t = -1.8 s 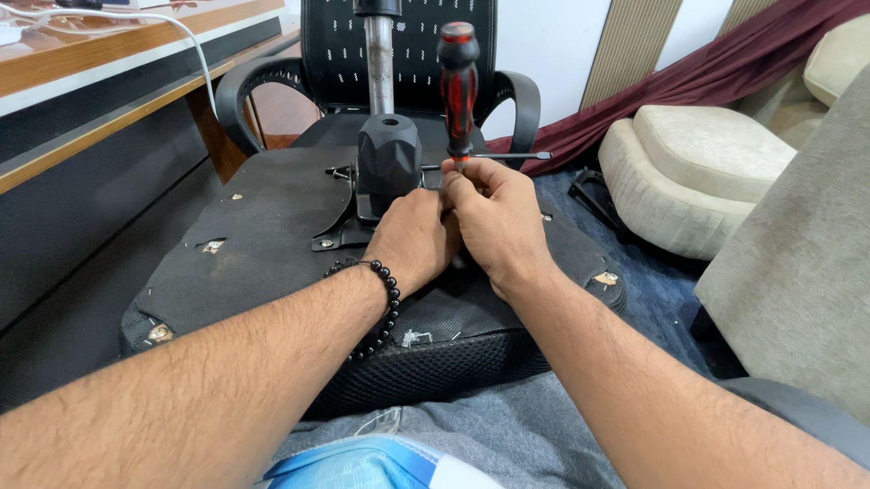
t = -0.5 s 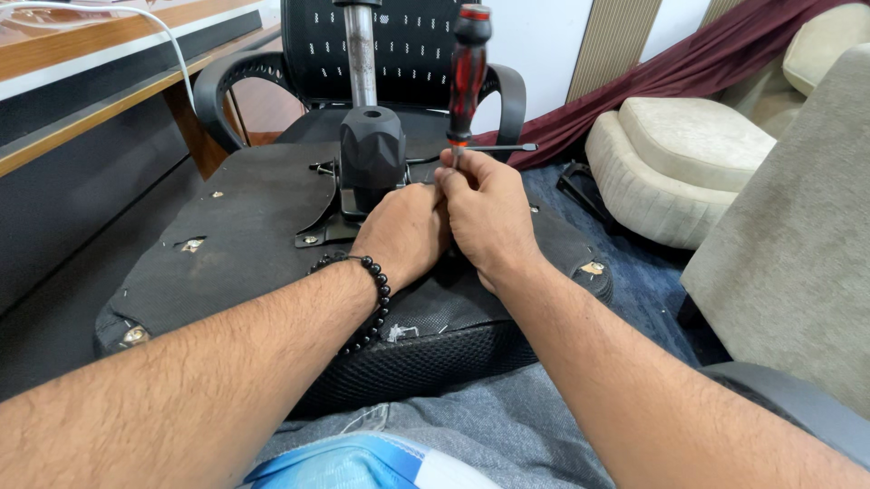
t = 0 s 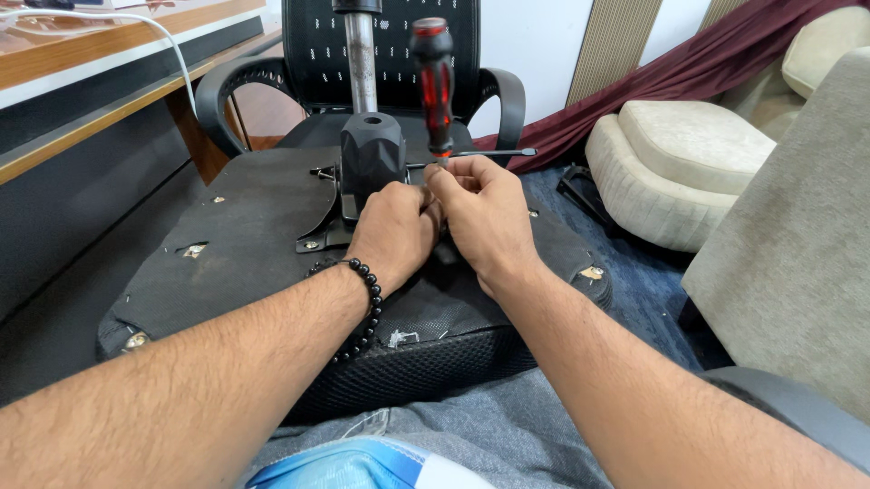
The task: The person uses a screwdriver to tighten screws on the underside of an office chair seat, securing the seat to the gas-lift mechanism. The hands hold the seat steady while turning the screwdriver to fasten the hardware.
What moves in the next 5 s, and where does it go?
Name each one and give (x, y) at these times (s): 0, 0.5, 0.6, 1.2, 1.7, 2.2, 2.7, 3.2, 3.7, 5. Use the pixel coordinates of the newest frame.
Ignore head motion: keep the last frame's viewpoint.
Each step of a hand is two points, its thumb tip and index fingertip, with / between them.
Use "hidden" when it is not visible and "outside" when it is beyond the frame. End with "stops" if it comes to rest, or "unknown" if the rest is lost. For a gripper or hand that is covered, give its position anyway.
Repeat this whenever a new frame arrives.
red and black screwdriver: (439, 132) (438, 124) (443, 128) (432, 131) (460, 132) (443, 131) (450, 133) (453, 131) (452, 130) (471, 137)
right hand: (429, 170)/(431, 175) (430, 164)/(427, 171) (430, 167)/(439, 175) (432, 171)/(429, 169) (438, 164)/(451, 169) (436, 174)/(423, 167) (434, 171)/(437, 172) (440, 169)/(445, 172) (437, 174)/(427, 182) (442, 170)/(454, 180)

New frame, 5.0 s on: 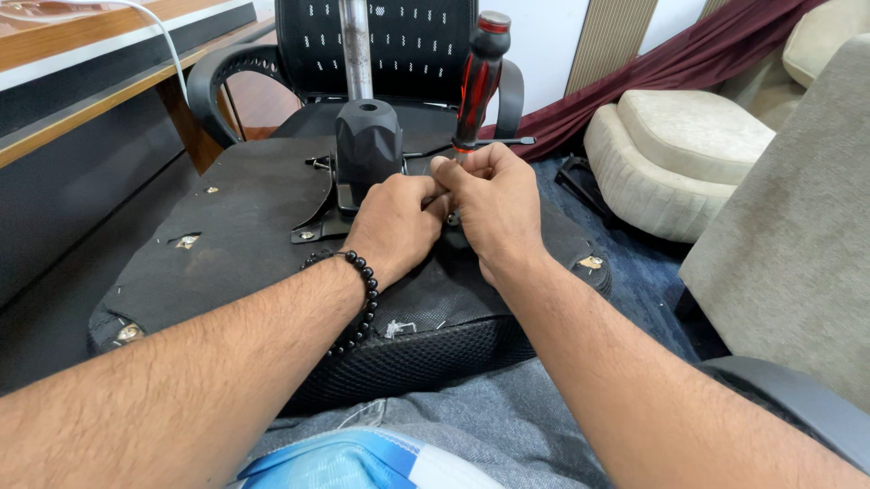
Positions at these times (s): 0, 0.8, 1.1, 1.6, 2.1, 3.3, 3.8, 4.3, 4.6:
red and black screwdriver: (468, 126) (446, 124) (465, 126) (443, 120) (459, 126) (461, 127) (452, 126) (448, 123) (461, 122)
right hand: (438, 160)/(451, 171) (434, 162)/(424, 162) (439, 161)/(451, 166) (435, 164)/(445, 166) (439, 166)/(448, 171) (441, 166)/(432, 165) (438, 168)/(446, 165) (438, 168)/(439, 170) (444, 157)/(433, 172)

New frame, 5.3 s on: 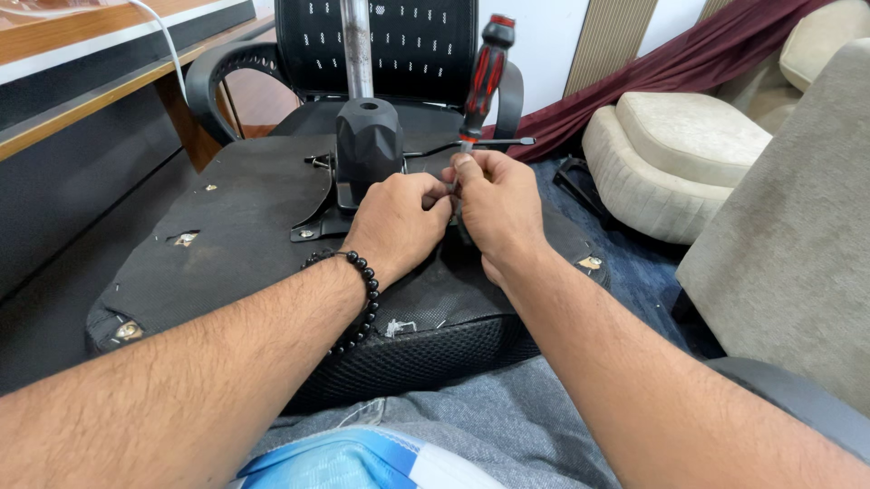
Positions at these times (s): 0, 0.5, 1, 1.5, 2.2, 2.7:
red and black screwdriver: (472, 125) (488, 134) (468, 123) (458, 123) stops
left hand: (448, 199)/(449, 197) (457, 203)/(446, 205) (451, 198)/(449, 213) (454, 195)/(445, 208) (449, 199)/(443, 216) (454, 198)/(447, 209)
right hand: (458, 157)/(448, 166) (455, 155)/(467, 162) (443, 156)/(430, 172) (444, 158)/(444, 166) (446, 163)/(452, 162) (444, 164)/(459, 157)

